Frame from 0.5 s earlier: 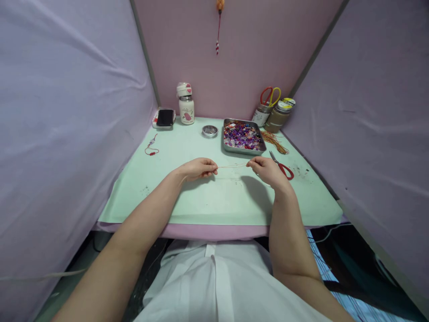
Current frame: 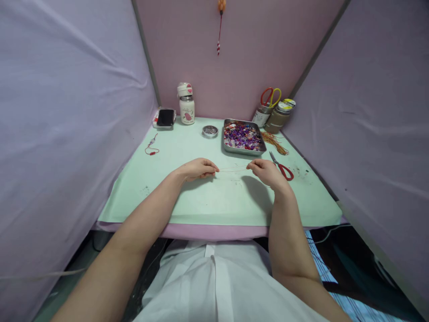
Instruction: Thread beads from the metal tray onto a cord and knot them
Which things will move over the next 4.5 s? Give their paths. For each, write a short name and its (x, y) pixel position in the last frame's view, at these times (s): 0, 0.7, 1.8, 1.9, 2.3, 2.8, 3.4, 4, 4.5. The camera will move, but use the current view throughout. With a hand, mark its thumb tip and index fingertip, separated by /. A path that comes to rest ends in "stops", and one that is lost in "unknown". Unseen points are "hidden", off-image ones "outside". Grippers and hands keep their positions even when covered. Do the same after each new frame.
thin orange cord: (233, 170) (219, 171) (222, 168) (222, 168) (222, 167) (223, 166) (223, 166) (222, 166) (214, 167)
left hand: (218, 172)/(218, 173) (217, 168)/(217, 170) (218, 168)/(221, 170) (219, 166)/(221, 168) (221, 165)/(223, 167) (222, 165)/(227, 161) (220, 162)/(221, 162) (224, 165)/(224, 165) (219, 159)/(218, 158)
right hand: (250, 165)/(248, 170) (222, 173)/(221, 175) (223, 164)/(223, 168) (223, 163)/(223, 168) (223, 162)/(224, 167) (224, 163)/(224, 167) (226, 160)/(226, 162) (225, 163)/(225, 167) (218, 167)/(221, 164)

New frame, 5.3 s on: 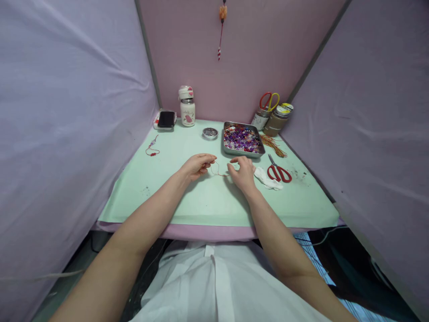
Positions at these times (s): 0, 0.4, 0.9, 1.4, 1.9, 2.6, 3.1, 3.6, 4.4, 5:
thin orange cord: (218, 170) (224, 164) (216, 167) (212, 169) (212, 166) (217, 169) (218, 171) (219, 170) (222, 170) (232, 169)
left hand: (217, 159)/(215, 159) (216, 157)/(214, 157) (217, 161)/(214, 161) (219, 162)/(215, 164) (215, 158)/(214, 158) (221, 161)/(222, 160) (221, 161)/(222, 161) (220, 163)/(222, 163) (223, 167)/(225, 168) (225, 174)/(226, 173)
right hand: (230, 165)/(230, 162) (233, 164)/(232, 165) (224, 170)/(215, 166) (207, 179)/(203, 180) (213, 174)/(212, 178) (221, 165)/(221, 170) (220, 165)/(221, 170) (222, 162)/(222, 165) (227, 162)/(226, 165) (255, 148)/(256, 152)

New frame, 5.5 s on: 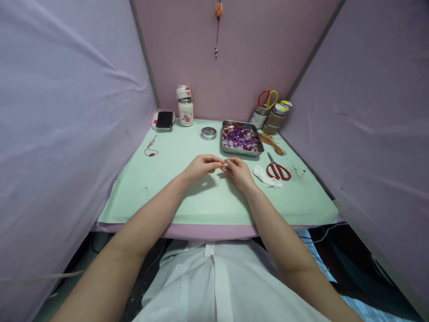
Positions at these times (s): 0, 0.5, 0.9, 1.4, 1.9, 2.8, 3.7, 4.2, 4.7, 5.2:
thin orange cord: (224, 167) (220, 163) (219, 161) (215, 162) (215, 159) (216, 162) (222, 167) (220, 168) stops
left hand: (222, 165)/(224, 164) (218, 159)/(219, 156) (217, 158)/(220, 156) (215, 158)/(220, 157) (211, 155)/(215, 152) (215, 159)/(216, 159) (215, 158)/(216, 158) (213, 159)/(216, 162) (212, 161)/(213, 162) (214, 162)/(212, 166)
right hand: (227, 160)/(227, 161) (224, 149)/(222, 149) (219, 154)/(221, 155) (218, 157)/(218, 159) (218, 159)/(219, 162) (217, 158)/(218, 159) (229, 153)/(230, 157) (226, 155)/(227, 157) stops

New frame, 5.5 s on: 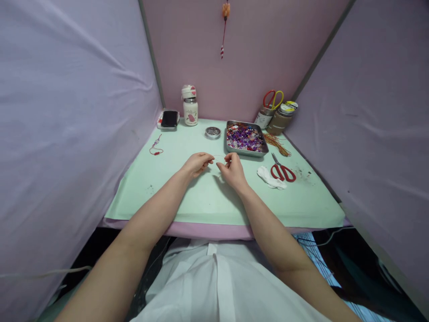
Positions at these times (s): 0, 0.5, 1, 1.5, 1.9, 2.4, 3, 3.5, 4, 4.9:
left hand: (214, 159)/(212, 160) (213, 158)/(213, 160) (217, 161)/(219, 164) (219, 160)/(222, 162) (221, 161)/(223, 162) (221, 160)/(222, 162) (223, 162)/(222, 164) (219, 157)/(218, 158) (220, 161)/(221, 163) (220, 156)/(218, 158)
right hand: (219, 162)/(226, 159) (220, 163)/(219, 166) (222, 159)/(221, 162) (221, 159)/(221, 164) (222, 160)/(222, 166) (222, 159)/(224, 161) (227, 156)/(228, 159) (227, 157)/(226, 158) (224, 160)/(224, 162) (223, 164)/(221, 156)

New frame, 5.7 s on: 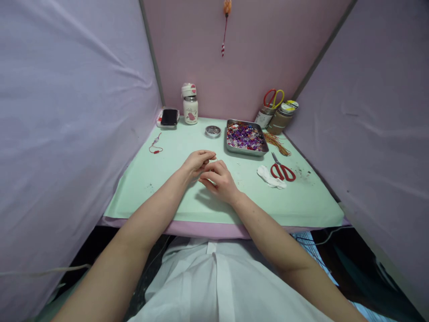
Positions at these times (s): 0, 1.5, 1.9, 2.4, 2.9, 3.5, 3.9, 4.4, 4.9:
thin orange cord: (208, 166) (218, 165) (219, 165) (219, 169) (218, 161) (206, 166) (216, 165) (217, 166) (221, 165)
left hand: (217, 153)/(214, 156) (218, 155)/(219, 156) (219, 158)/(221, 159) (220, 156)/(220, 157) (220, 156)/(218, 158) (213, 150)/(211, 154) (217, 154)/(217, 154) (219, 156)/(220, 156) (221, 159)/(222, 160)
right hand: (201, 178)/(199, 180) (219, 158)/(221, 163) (220, 156)/(223, 163) (225, 156)/(225, 155) (218, 165)/(213, 166) (202, 180)/(201, 182) (218, 160)/(219, 165) (219, 158)/(220, 163) (221, 156)/(225, 162)

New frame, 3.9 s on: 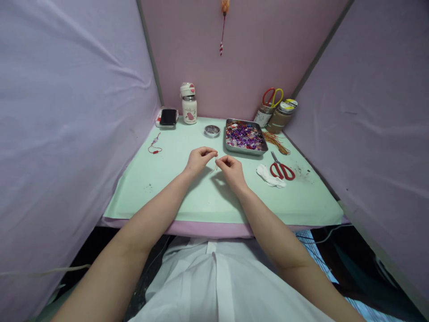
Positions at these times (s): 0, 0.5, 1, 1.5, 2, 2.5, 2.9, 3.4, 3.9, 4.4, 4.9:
thin orange cord: (216, 165) (217, 166) (220, 165) (225, 165) (224, 164) (224, 162) (223, 159) (223, 157) (219, 157) (221, 157) (224, 156)
left hand: (217, 153)/(217, 154) (218, 156)/(219, 156) (220, 158)/(222, 160) (224, 165)/(225, 166) (223, 162)/(224, 162) (222, 157)/(222, 158) (223, 159)/(223, 158) (221, 156)/(223, 155) (217, 152)/(218, 151) (222, 158)/(222, 158) (218, 155)/(218, 155)
right hand: (217, 160)/(219, 165) (218, 158)/(219, 162) (221, 156)/(224, 162) (234, 149)/(236, 150) (236, 149)/(240, 152) (229, 154)/(230, 152) (224, 156)/(225, 157) (224, 157)/(225, 156) (221, 159)/(222, 162) (222, 157)/(222, 158) (231, 154)/(231, 157)

